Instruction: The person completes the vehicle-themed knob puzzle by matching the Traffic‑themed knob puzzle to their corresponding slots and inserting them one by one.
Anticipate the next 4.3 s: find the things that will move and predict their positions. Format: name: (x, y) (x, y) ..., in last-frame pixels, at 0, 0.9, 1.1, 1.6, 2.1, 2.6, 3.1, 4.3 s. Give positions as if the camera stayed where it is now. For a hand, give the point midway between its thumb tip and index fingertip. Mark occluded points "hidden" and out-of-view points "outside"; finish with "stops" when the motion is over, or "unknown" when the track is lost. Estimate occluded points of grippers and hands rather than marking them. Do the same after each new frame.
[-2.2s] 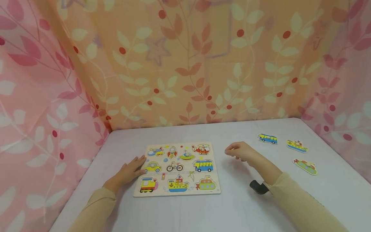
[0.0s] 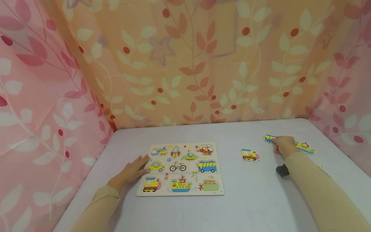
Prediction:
blue bus puzzle piece: (271, 139) (267, 141) (266, 141) (258, 142) (248, 145) (238, 149) (232, 153) (220, 159)
right hand: (277, 138) (272, 141) (269, 141) (261, 141) (251, 144) (241, 148) (233, 152) (220, 159)

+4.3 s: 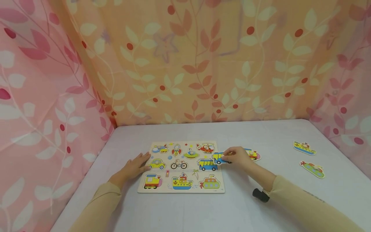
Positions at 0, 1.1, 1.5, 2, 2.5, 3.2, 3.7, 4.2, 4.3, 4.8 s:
blue bus puzzle piece: (221, 158) (209, 164) stops
right hand: (221, 158) (211, 164) (208, 164) (207, 165) (210, 162) (233, 156) (246, 152) (250, 154) stops

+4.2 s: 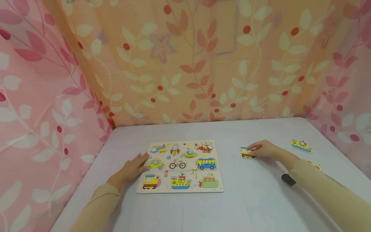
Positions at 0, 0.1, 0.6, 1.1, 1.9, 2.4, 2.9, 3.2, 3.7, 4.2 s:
red and yellow train puzzle piece: (249, 153) (249, 153) (249, 153) (240, 153) (218, 157) (210, 159) (200, 162) (195, 164) (189, 168) (183, 172)
right hand: (248, 153) (249, 153) (249, 154) (238, 154) (215, 157) (207, 159) (198, 162) (193, 165) (187, 170) (180, 174)

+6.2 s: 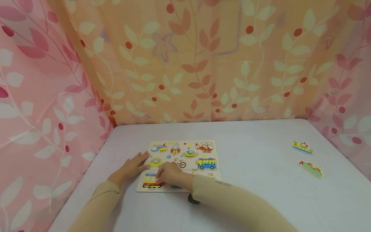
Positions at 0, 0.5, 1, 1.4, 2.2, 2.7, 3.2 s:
right hand: (154, 183) (150, 182) (148, 182) (155, 175) (204, 165) (235, 163) (273, 153)

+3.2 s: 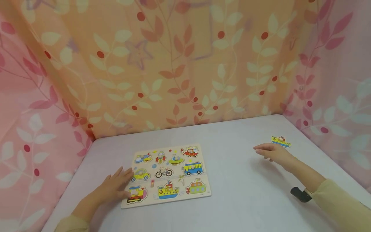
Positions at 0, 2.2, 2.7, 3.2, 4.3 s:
yellow and blue ship puzzle piece: (281, 141) (281, 141) (273, 140) (261, 144) (240, 156)
right hand: (255, 150) (282, 140) (272, 138) (260, 142) (238, 154)

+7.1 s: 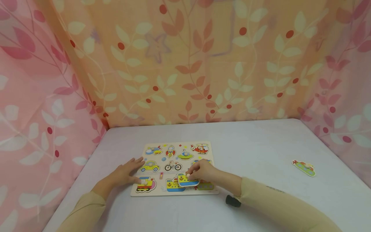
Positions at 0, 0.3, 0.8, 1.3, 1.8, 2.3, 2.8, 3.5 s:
yellow and blue ship puzzle piece: (188, 180) (185, 181) (180, 183) (177, 185) stops
right hand: (186, 178) (182, 179) (177, 181) (174, 183) (174, 184) (181, 178) (207, 169) (241, 164)

